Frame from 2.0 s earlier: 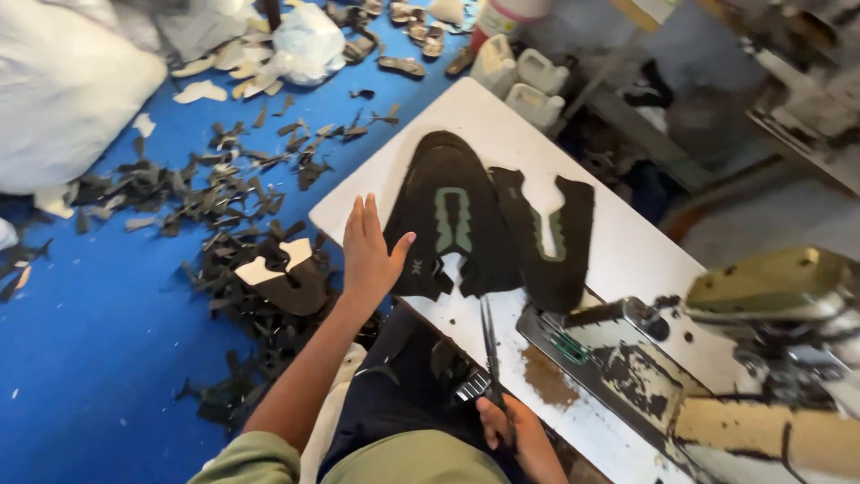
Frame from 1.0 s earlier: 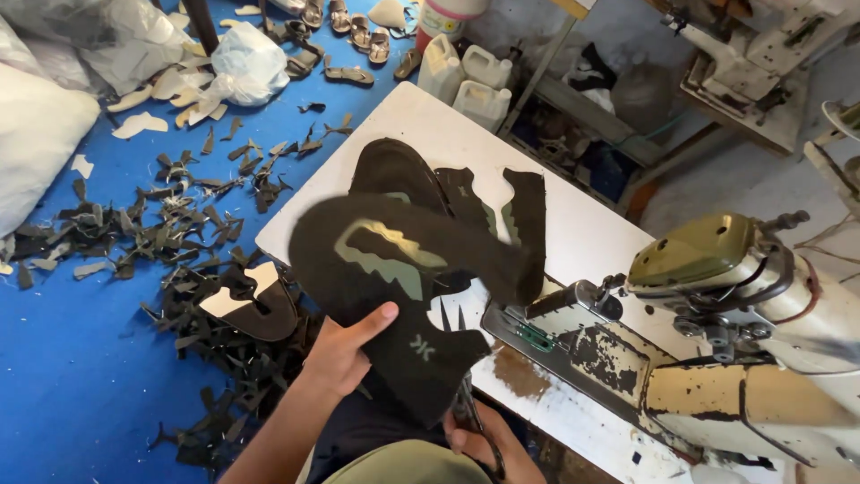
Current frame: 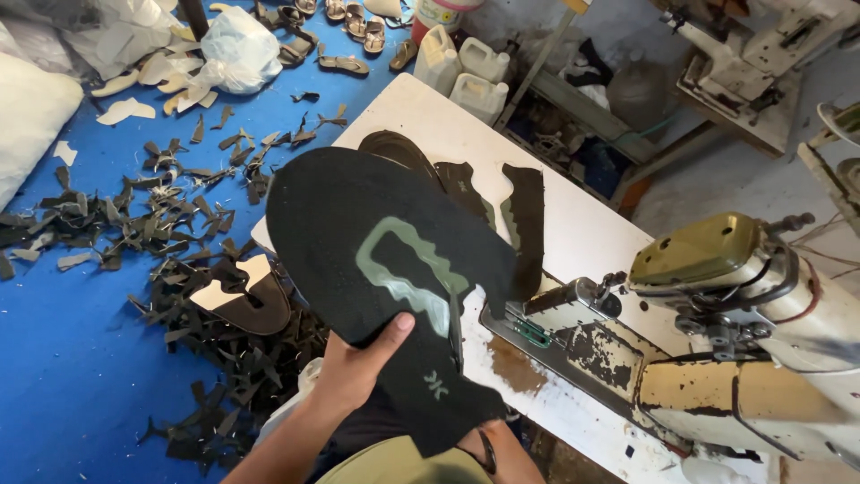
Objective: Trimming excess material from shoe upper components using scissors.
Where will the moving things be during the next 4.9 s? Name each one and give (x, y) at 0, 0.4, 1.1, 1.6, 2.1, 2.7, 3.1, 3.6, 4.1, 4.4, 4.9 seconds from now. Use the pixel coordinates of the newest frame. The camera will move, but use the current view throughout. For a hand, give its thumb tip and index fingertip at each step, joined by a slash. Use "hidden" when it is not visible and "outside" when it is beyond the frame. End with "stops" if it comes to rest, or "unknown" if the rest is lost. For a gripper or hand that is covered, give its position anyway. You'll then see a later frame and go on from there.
metal scissors: (457, 343) (467, 340) (452, 367) (450, 368) (451, 368) (460, 363) (457, 366) (464, 337) (462, 357) stops
black shoe upper with green trim: (396, 276) (406, 279) (407, 277) (419, 292) (426, 305) (429, 305) (427, 313) (435, 308) (428, 318) (433, 318) (425, 298)
left hand: (406, 321)/(408, 309) (411, 330)/(413, 333) (392, 310)/(398, 294) (398, 321)/(397, 293) (408, 337)/(413, 295) (413, 338)/(415, 306) (409, 321)/(411, 273) (427, 330)/(428, 300) (411, 314)/(412, 269) (418, 311)/(415, 283) (402, 291)/(395, 258)
right hand: (443, 430)/(434, 385) (470, 452)/(472, 396) (443, 429)/(463, 445) (442, 424)/(451, 435) (448, 427)/(453, 428) (450, 423)/(458, 436) (448, 422)/(453, 434) (469, 414)/(461, 390) (461, 413)/(454, 411) (457, 408)/(444, 383) (465, 414)/(453, 398)

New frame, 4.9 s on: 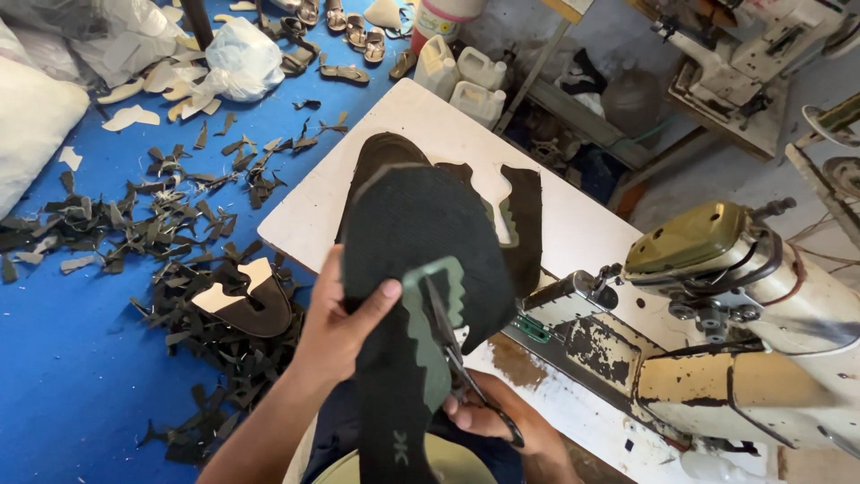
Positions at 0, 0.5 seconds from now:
black shoe upper with green trim: (419, 296) (433, 310)
left hand: (397, 289)/(391, 257) (422, 311)/(416, 282)
right hand: (459, 411)/(447, 397) (465, 397)/(444, 376)

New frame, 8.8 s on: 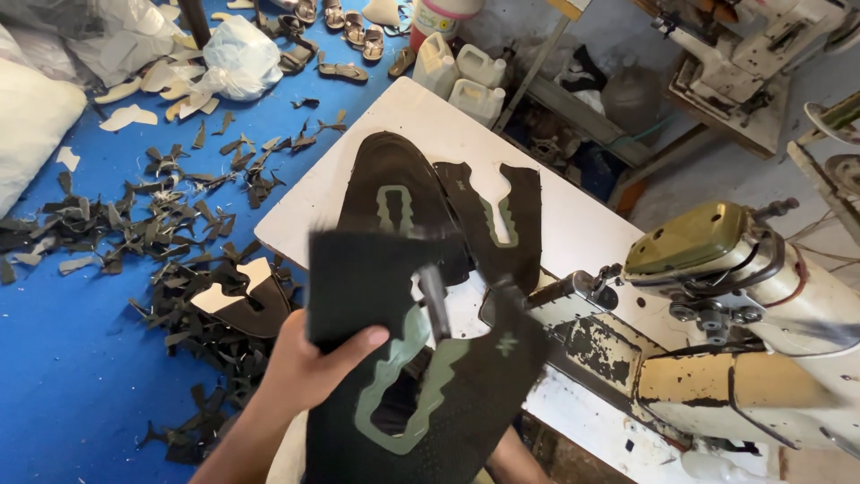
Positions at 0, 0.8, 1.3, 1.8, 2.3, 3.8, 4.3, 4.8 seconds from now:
metal scissors: (437, 307) (467, 386) (488, 376) (470, 372) (476, 369) hidden hidden (465, 363)
black shoe upper with green trim: (410, 370) (518, 220) (541, 205) stops
black shoe upper with green trim: (392, 202) (392, 202) (392, 202) (392, 202) (415, 205) (403, 249) (395, 255) (419, 265)
left hand: (378, 334)/(376, 317) (471, 223)/(453, 204) (406, 256)/(380, 215) (387, 240)/(347, 209) (387, 246)/(369, 218) (405, 303)/(409, 301) (398, 299)/(401, 286) (411, 307)/(413, 290)
right hand: outside/(374, 392) (464, 423)/(482, 447) (523, 414)/(493, 442) (484, 403)/(472, 427) (473, 402)/(473, 413) unknown

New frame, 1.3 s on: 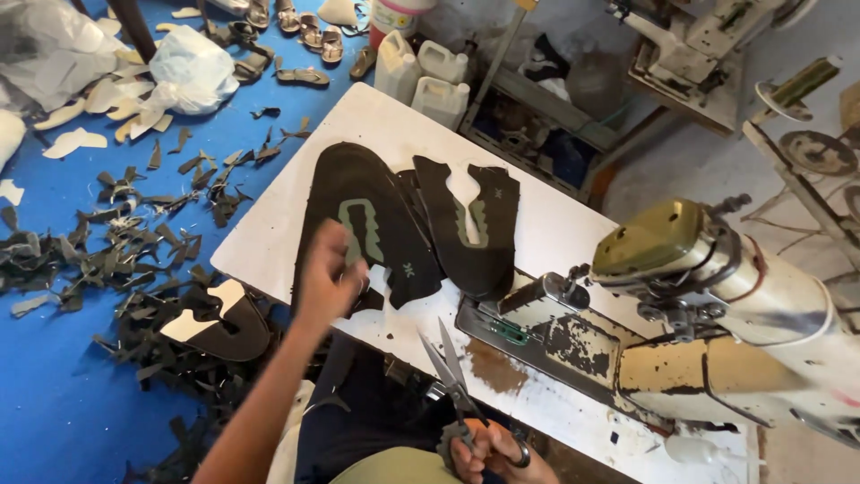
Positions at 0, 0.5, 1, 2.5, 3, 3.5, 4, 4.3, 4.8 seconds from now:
metal scissors: (458, 390) (440, 387) (447, 383) hidden hidden (436, 378) (443, 360) (438, 369) (443, 373)
black shoe upper with green trim: (363, 226) (363, 226) (369, 221) (353, 273) (344, 282) (371, 289) (383, 283) (398, 282) (413, 304)
left hand: (367, 273)/(338, 232) (349, 256)/(304, 228) (345, 265)/(325, 237) (363, 327)/(368, 324) (354, 325)/(357, 310) (369, 331)/(372, 311) (376, 326)/(377, 302) (366, 313)/(371, 288) (384, 325)/(382, 290)
right hand: (495, 427)/(468, 458) (454, 420)/(446, 444) (445, 419)/(447, 428) unknown

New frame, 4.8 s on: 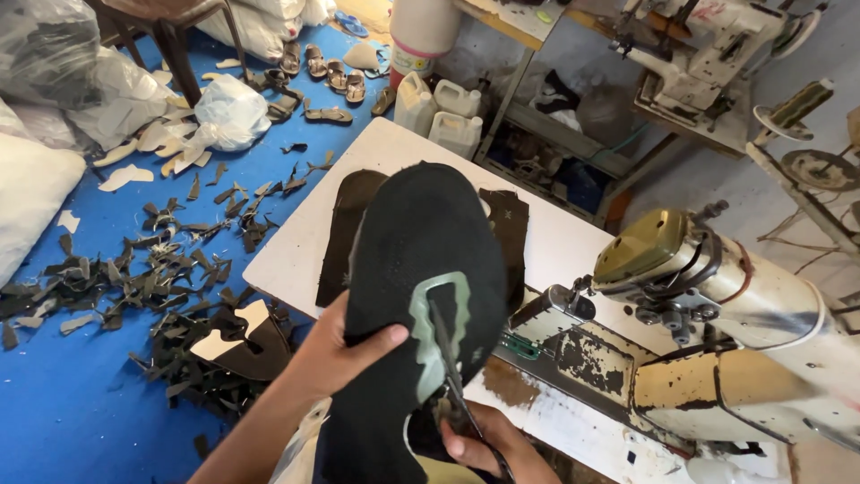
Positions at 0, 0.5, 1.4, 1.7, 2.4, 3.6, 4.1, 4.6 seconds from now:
metal scissors: (453, 379) (452, 380) (454, 376) (452, 389) (449, 387) (447, 370) (450, 360) (456, 350)
black shoe upper with green trim: (423, 307) (427, 320) (416, 314) (413, 323) (422, 344) (411, 330) (418, 335) (426, 328)
left hand: (397, 327)/(394, 297) (405, 342)/(406, 302) (400, 348)/(398, 312) (392, 340)/(392, 306) (405, 347)/(404, 301) (388, 317)/(382, 280) (405, 325)/(401, 280) (409, 318)/(404, 272)
right hand: (446, 432)/(453, 440) (446, 435)/(450, 433) (438, 434)/(444, 443) (442, 438)/(456, 453) (443, 439)/(429, 409) (454, 424)/(439, 385) (455, 413)/(445, 380) (470, 400)/(462, 356)

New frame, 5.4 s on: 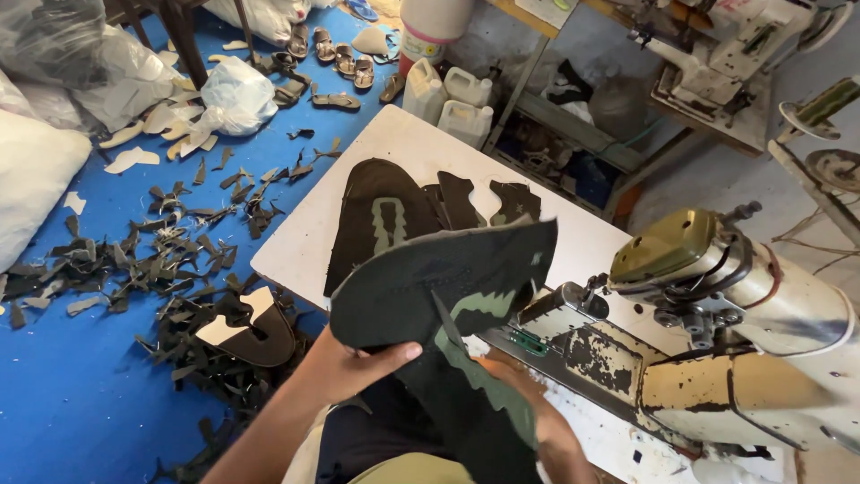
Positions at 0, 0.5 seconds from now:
metal scissors: (454, 333) (466, 318)
black shoe upper with green trim: (443, 316) (446, 338)
left hand: (415, 354)/(412, 301) (432, 368)/(426, 338)
right hand: (492, 474)/(481, 450) (455, 455)/(452, 451)

